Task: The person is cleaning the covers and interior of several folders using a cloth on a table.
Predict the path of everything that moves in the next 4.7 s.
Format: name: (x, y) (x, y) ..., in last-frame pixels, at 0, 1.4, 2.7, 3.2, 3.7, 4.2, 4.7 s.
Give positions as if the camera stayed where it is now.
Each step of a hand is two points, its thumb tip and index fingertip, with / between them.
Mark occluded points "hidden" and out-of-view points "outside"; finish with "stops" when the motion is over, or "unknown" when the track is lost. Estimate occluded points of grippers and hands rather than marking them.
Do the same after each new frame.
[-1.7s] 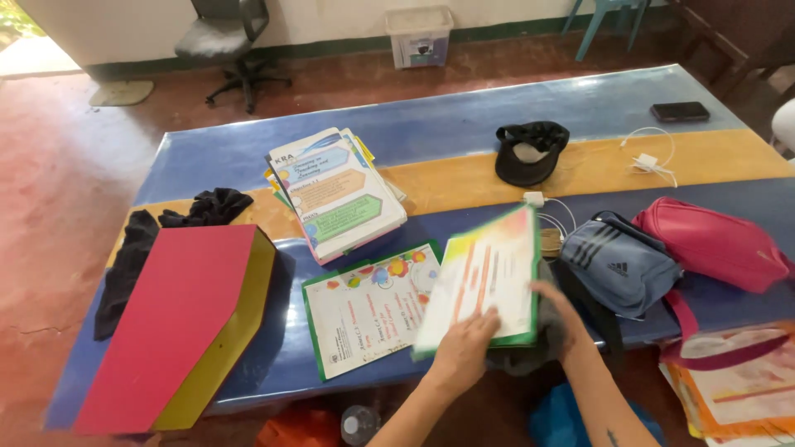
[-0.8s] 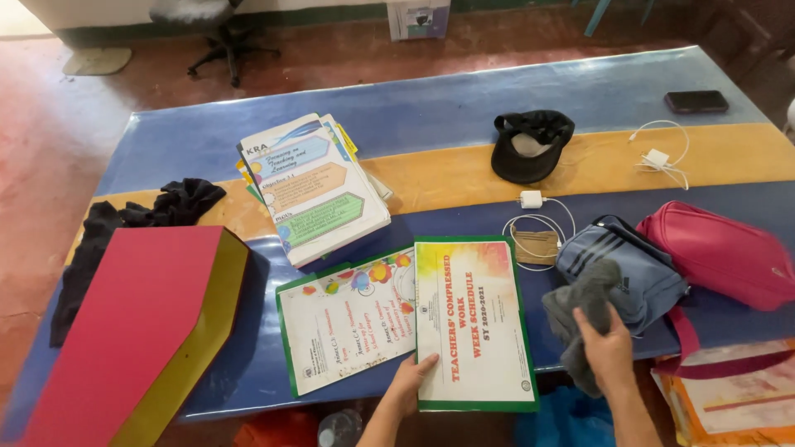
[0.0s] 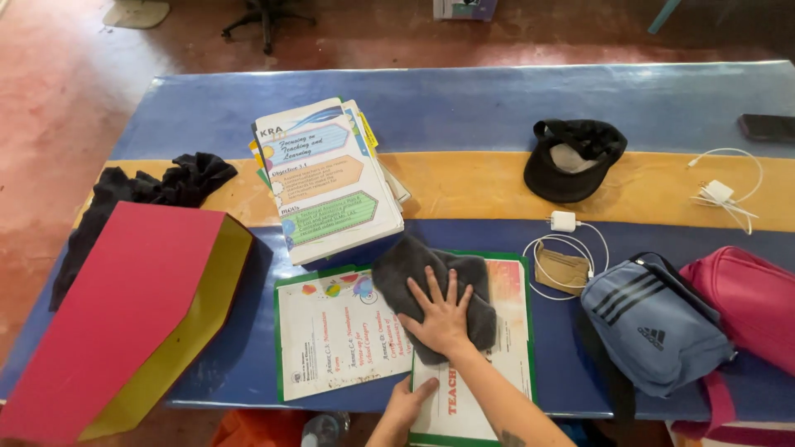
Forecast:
green folder with work schedule cover: (472, 348) (576, 366) (338, 177) stops
green folder with floral cover: (350, 332) (350, 332) (350, 332) (392, 329) (382, 335) (400, 337) (398, 329)
dark gray cleaning cloth: (432, 293) (600, 375) (482, 231) (363, 318) (544, 377) (409, 353) (483, 376)
left hand: (436, 379)/(433, 374) (479, 381)/(482, 367) (289, 291)/(279, 285) (332, 366)/(302, 343) (333, 356)/(306, 332) (333, 336)/(332, 329) (332, 337)/(333, 334)
right hand: (399, 317)/(408, 278) (601, 395)/(612, 348) (467, 209)/(493, 216) (317, 331)/(321, 303) (500, 352)/(519, 333) (376, 348)/(395, 320) (445, 362)/(451, 335)

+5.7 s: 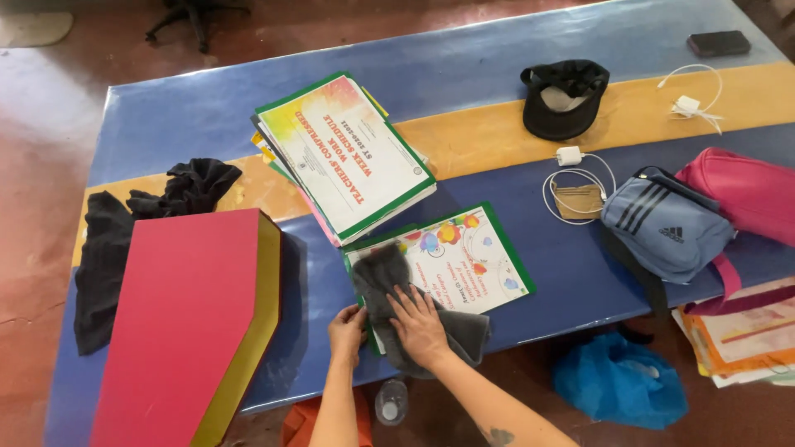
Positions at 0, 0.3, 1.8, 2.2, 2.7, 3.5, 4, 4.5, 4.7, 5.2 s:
green folder with floral cover: (440, 276) (431, 277) (467, 305) (468, 300) (461, 296) (467, 301) (465, 301) (461, 293) (456, 293) (445, 294)
dark gray cleaning cloth: (414, 310) (540, 311) (594, 288) (448, 309) (469, 244) (654, 358) (609, 299) (495, 277) (444, 324) (510, 270)
left hand: (365, 307)/(364, 306) (366, 302)/(361, 301) (398, 306)/(386, 285) (409, 328)/(392, 298) (407, 316)/(389, 293) (432, 381)/(421, 319) (424, 379)/(418, 331) (389, 359)/(398, 326) (391, 349)/(383, 318) (389, 345)/(382, 318)
right hand: (391, 319)/(386, 296) (529, 308)/(535, 290) (598, 264)/(610, 254) (416, 329)/(422, 294) (445, 242)/(448, 219) (657, 333)/(648, 325) (635, 292)/(622, 284) (491, 285)/(482, 276) (402, 349)/(395, 321) (457, 276)/(470, 246)

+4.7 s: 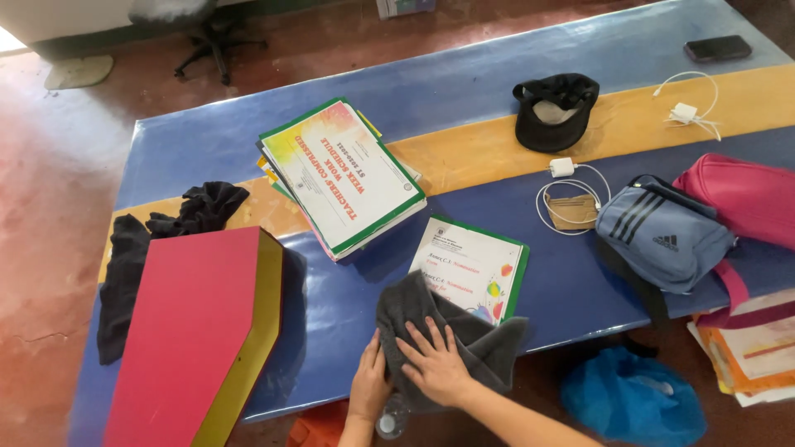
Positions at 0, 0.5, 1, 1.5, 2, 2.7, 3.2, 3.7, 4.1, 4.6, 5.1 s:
green folder with floral cover: (455, 310) (445, 312) (444, 302) (452, 298) (458, 297) (444, 313) (469, 325) (482, 323) (469, 309) stops
dark gray cleaning cloth: (443, 341) (511, 287) (482, 254) (613, 350) (586, 306) (512, 308) (512, 317) (488, 352) (577, 281) (510, 316) (478, 251)
left hand: (394, 367)/(385, 336) (391, 363)/(384, 336) (392, 366)/(389, 336) (416, 376)/(395, 326) (418, 357)/(404, 333) (381, 343)/(366, 339) (404, 354)/(374, 336) (402, 368)/(385, 343) (402, 379)/(403, 348) (417, 341)/(387, 325) (432, 340)/(392, 328)
right hand: (402, 367)/(396, 339) (459, 293)/(470, 263) (432, 265)/(437, 238) (600, 359)/(590, 352) (595, 286)/(604, 273) (504, 295)/(508, 273) (467, 329)/(469, 300) (444, 392)/(429, 358) (531, 283)/(529, 259) (479, 311)/(478, 291) (428, 256)/(433, 227)

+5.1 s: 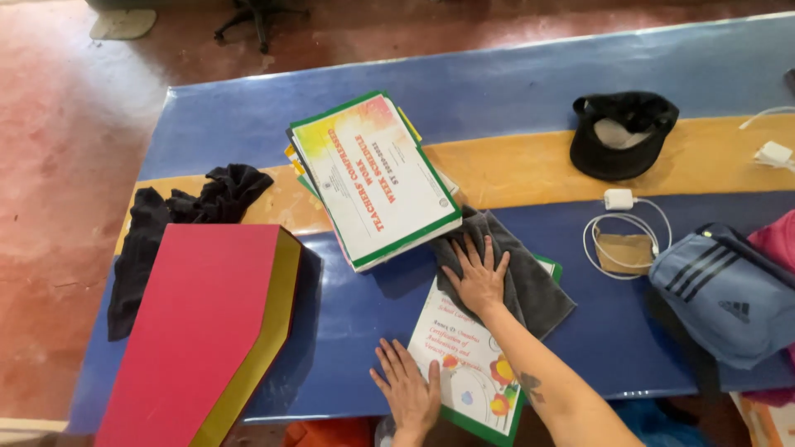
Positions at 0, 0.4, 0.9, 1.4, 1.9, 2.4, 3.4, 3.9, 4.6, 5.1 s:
green folder with floral cover: (476, 338) (484, 335) (510, 341) (482, 323) (470, 311) (478, 322) (468, 330) (459, 319) stops
dark gray cleaning cloth: (499, 273) (490, 379) (631, 386) (696, 323) (462, 364) (480, 295) (533, 356) (527, 296) (636, 308) (458, 333)
left hand: (435, 362)/(394, 342) (430, 360)/(384, 342) (460, 354)/(446, 349) (491, 379)/(491, 366) (405, 375)/(387, 347) (423, 370)/(396, 349) (463, 430)/(410, 376) (422, 413)/(418, 367) (384, 313)/(373, 304) (395, 360)/(379, 335)
right hand: (444, 269)/(454, 239) (441, 415)/(436, 371) (655, 357)/(639, 341) (735, 315)/(726, 294) (422, 402)/(420, 362) (418, 298)/(438, 265) (497, 368)/(503, 335) (492, 287)/(503, 261) (666, 318)/(643, 301) (417, 362)/(417, 319)

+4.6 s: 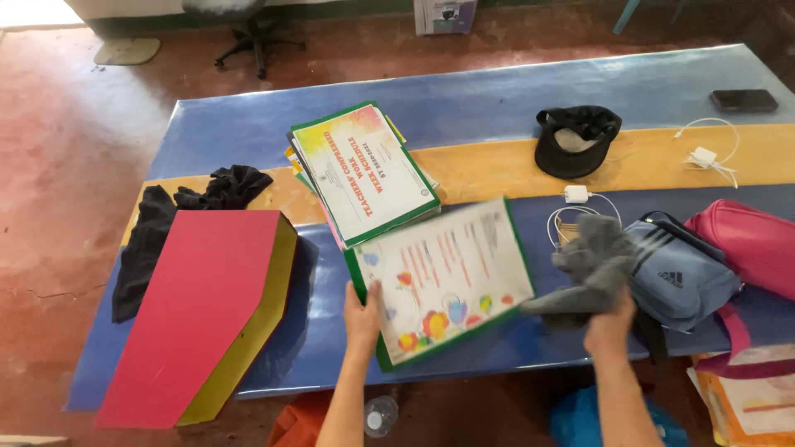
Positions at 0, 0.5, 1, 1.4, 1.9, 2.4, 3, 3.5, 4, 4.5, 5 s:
green folder with floral cover: (440, 283) (443, 293) (448, 299) (443, 296) (466, 306) (422, 236) (408, 235) (457, 241) (468, 303) (476, 311) (467, 307)
dark gray cleaning cloth: (590, 271) (444, 305) (406, 290) (565, 293) (544, 312) (414, 269) (425, 275) (525, 258) (514, 347) (468, 318) (542, 280)
left hand: (379, 281)/(368, 277) (388, 333)/(373, 311) (392, 345)/(377, 318) (395, 316)/(384, 303) (454, 276)/(448, 270) (385, 239)/(416, 234) (364, 250)/(390, 230) (393, 240)/(374, 234) (404, 312)/(406, 305) (409, 328)/(408, 326) (409, 320)/(386, 325)
right hand: (613, 276)/(596, 265) (408, 331)/(408, 295) (372, 303)/(373, 273) (527, 291)/(537, 265) (548, 290)/(553, 279) (361, 304)/(369, 264) (395, 275)/(411, 241) (510, 227)/(518, 193) (525, 355)/(483, 338) (424, 339)/(428, 307) (498, 273)/(513, 247)

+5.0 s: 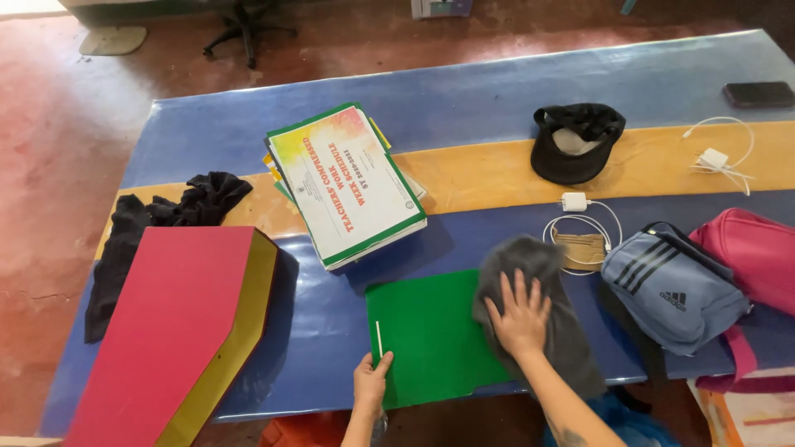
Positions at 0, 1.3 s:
green folder with floral cover: (455, 335) (398, 236)
dark gray cleaning cloth: (534, 313) (456, 317)
left hand: (390, 352)/(368, 354) (348, 315)/(346, 302)
right hand: (486, 303)/(502, 274) (446, 296)/(454, 280)

